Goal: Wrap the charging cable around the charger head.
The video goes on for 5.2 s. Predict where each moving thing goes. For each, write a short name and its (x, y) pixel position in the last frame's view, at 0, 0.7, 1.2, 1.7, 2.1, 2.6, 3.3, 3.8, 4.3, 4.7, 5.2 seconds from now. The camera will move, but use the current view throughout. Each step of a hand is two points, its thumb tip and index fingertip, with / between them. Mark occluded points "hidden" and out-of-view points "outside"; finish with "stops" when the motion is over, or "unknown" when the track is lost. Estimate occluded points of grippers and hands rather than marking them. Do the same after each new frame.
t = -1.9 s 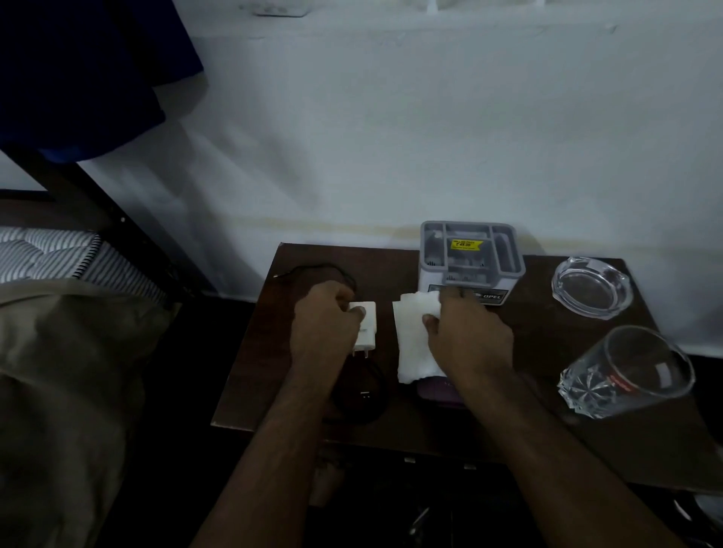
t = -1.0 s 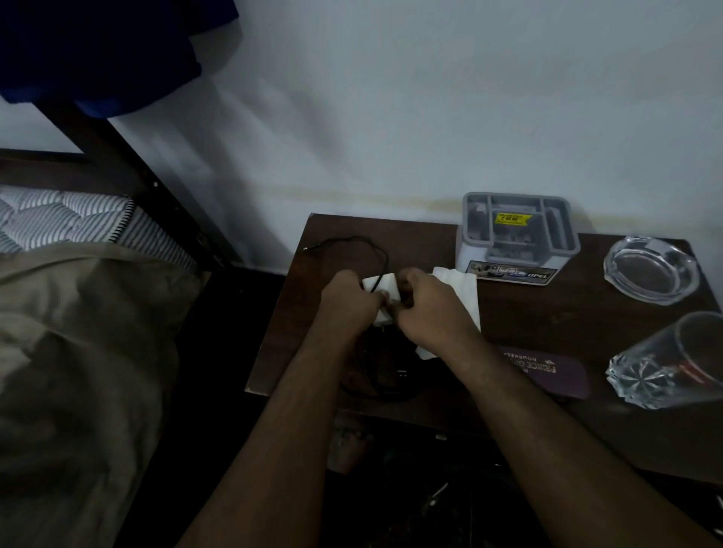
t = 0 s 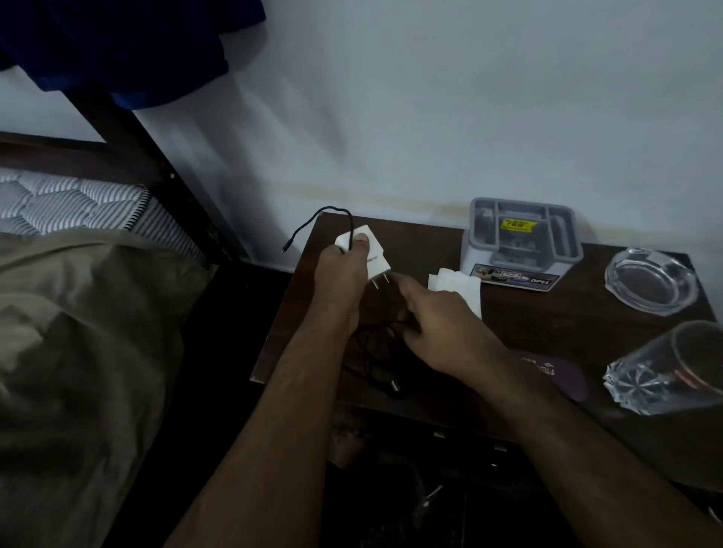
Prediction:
white charger head: (364, 252) (382, 444) outside (433, 510) (382, 476) outside (469, 543) outside outside outside outside
black charging cable: (378, 337) (443, 537) outside outside outside outside outside outside outside outside outside
left hand: (361, 235)/(363, 248) (363, 430)/(388, 417) outside (418, 506)/(458, 500) (362, 455)/(393, 469) (468, 538)/(471, 505) (441, 503)/(506, 518) (468, 537)/(516, 508) outside outside outside
right hand: (395, 319)/(383, 267) (481, 461)/(476, 441) outside outside outside outside outside outside outside outside outside

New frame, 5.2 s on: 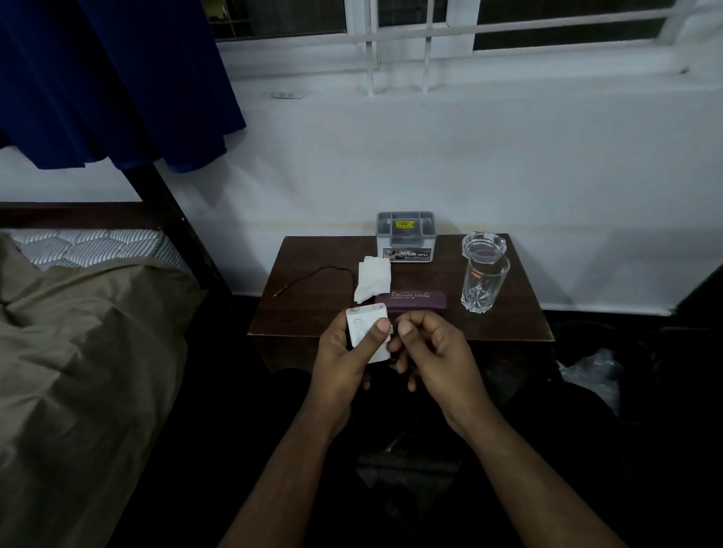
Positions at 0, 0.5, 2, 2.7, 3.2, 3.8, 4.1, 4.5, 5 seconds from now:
white charger head: (369, 331) (372, 333) (367, 344) (365, 353) (370, 354) (373, 339) (341, 319) (385, 332) (366, 319)
black charging cable: (392, 342) (393, 343) (385, 353) (377, 370) (388, 363) (394, 351) (385, 315) (410, 321) (390, 307)
left hand: (386, 320)/(382, 313) (388, 324)/(394, 320) (365, 319)/(389, 337) (367, 328)/(384, 348) (351, 324)/(386, 354) (373, 327)/(384, 337) (331, 308)/(353, 317) (378, 327)/(394, 316) (370, 324)/(379, 304)
right hand: (400, 324)/(394, 330) (408, 317)/(401, 320) (398, 338)/(394, 336) (391, 355)/(387, 349) (386, 347)/(380, 359) (396, 336)/(386, 328) (408, 321)/(392, 335) (392, 368)/(368, 347) (372, 355)/(360, 356)

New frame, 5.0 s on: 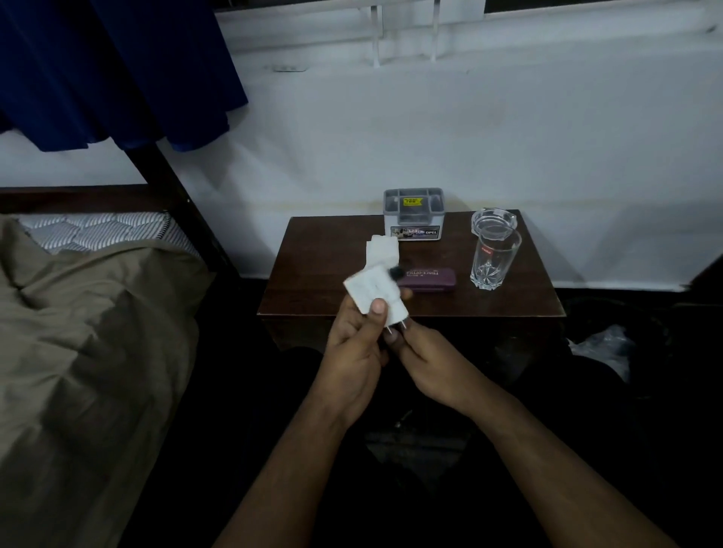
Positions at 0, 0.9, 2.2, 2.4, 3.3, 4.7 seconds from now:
white charger head: (376, 294) (385, 312) (389, 322) (410, 331) (369, 308) (378, 307)
black charging cable: (400, 282) (377, 280) (390, 311) (409, 320) (374, 306) (377, 299)
left hand: (381, 299)/(389, 280) (393, 313)/(392, 297) (386, 316)/(394, 313) (403, 317)/(413, 323) (367, 303)/(353, 309) (370, 302)/(378, 300)
right hand: (383, 330)/(370, 331) (413, 291)/(395, 310) (400, 315)/(398, 313) (421, 298)/(423, 299) (377, 346)/(382, 347) (384, 356)/(373, 328)

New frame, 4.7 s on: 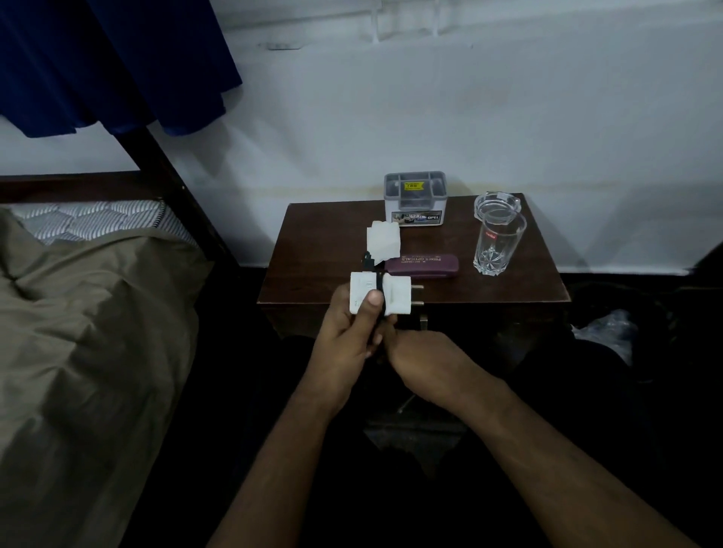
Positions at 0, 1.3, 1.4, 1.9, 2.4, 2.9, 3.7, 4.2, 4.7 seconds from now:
white charger head: (381, 294) (393, 322) (401, 333) (416, 306) (353, 291) (400, 310) (356, 294) (423, 326) (406, 299)
black charging cable: (380, 286) (402, 328) (408, 335) (402, 299) (359, 289) (402, 310) (360, 293) (418, 322) (400, 298)
left hand: (373, 290)/(381, 287) (392, 316)/(386, 307) (400, 324)/(398, 319) (396, 292)/(425, 296) (349, 284)/(338, 292) (392, 302)/(392, 298) (349, 287)/(338, 292) (409, 313)/(420, 312) (392, 294)/(400, 293)
right hand: (387, 344)/(375, 316) (420, 322)/(415, 318) (421, 320)/(416, 319) (428, 303)/(416, 301) (372, 358)/(381, 361) (424, 299)/(409, 298) (361, 355)/(380, 355) (432, 277)/(434, 286) (420, 321)/(400, 328)

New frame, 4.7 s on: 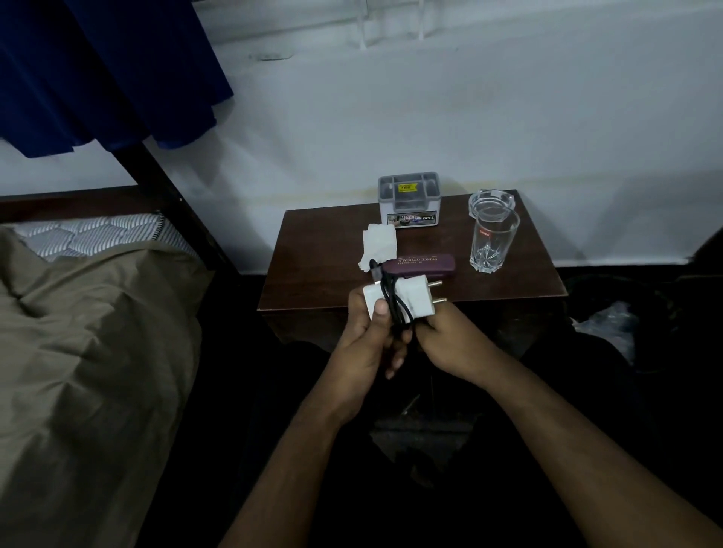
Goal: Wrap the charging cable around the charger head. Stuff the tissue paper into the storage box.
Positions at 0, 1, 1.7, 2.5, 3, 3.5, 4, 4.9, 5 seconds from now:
white charger head: (399, 299) (380, 281) (332, 229) (328, 227) stops
black charging cable: (394, 299) (381, 281) (334, 231) (333, 228) (337, 227) (340, 225) (335, 218) stops
left hand: (386, 296)/(394, 294) (376, 284)/(371, 278) (327, 231)/(335, 234) (323, 218)/(316, 233) (328, 217)/(314, 227) (327, 210)/(309, 224) (358, 230)/(346, 235) (360, 232)/(353, 242) (362, 233)/(354, 243)
right hand: (416, 321)/(396, 329) (395, 275)/(400, 275) (350, 243)/(340, 220) (351, 235)/(346, 234) (366, 231)/(364, 234) (383, 224)/(381, 227) (395, 230)/(394, 231) (370, 239)/(370, 238) (372, 241)/(370, 236)

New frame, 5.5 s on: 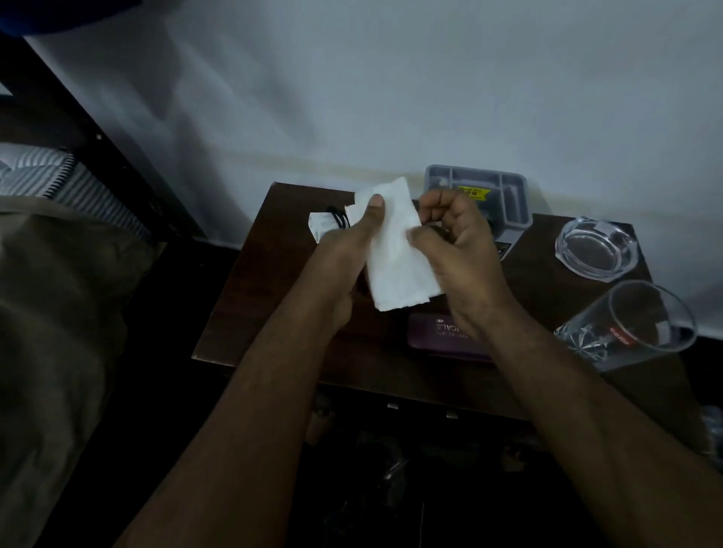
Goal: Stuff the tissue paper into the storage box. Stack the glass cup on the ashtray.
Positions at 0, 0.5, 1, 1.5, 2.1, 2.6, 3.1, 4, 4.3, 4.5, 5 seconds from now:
white tissue paper: (395, 245) (410, 184) (479, 152) (427, 166) (438, 153) (428, 162) (422, 173) stops
left hand: (380, 201)/(391, 222) (401, 181)/(386, 166) (374, 163)/(422, 160) (378, 162)/(446, 162) (384, 165)/(431, 166) (381, 162)/(428, 167) (390, 167)/(423, 184) (485, 300)/(480, 287) (527, 296)/(520, 283) (556, 313)/(554, 297) (577, 283)/(649, 315)
right hand: (410, 233)/(418, 205) (416, 196)/(426, 191) (468, 178)/(484, 168) (436, 187)/(450, 170) (432, 180)/(451, 166) (441, 179)/(436, 192) (458, 193)/(454, 193) (507, 306)/(502, 290) (562, 305)/(554, 287) (623, 305)/(616, 279) (601, 342)/(678, 291)

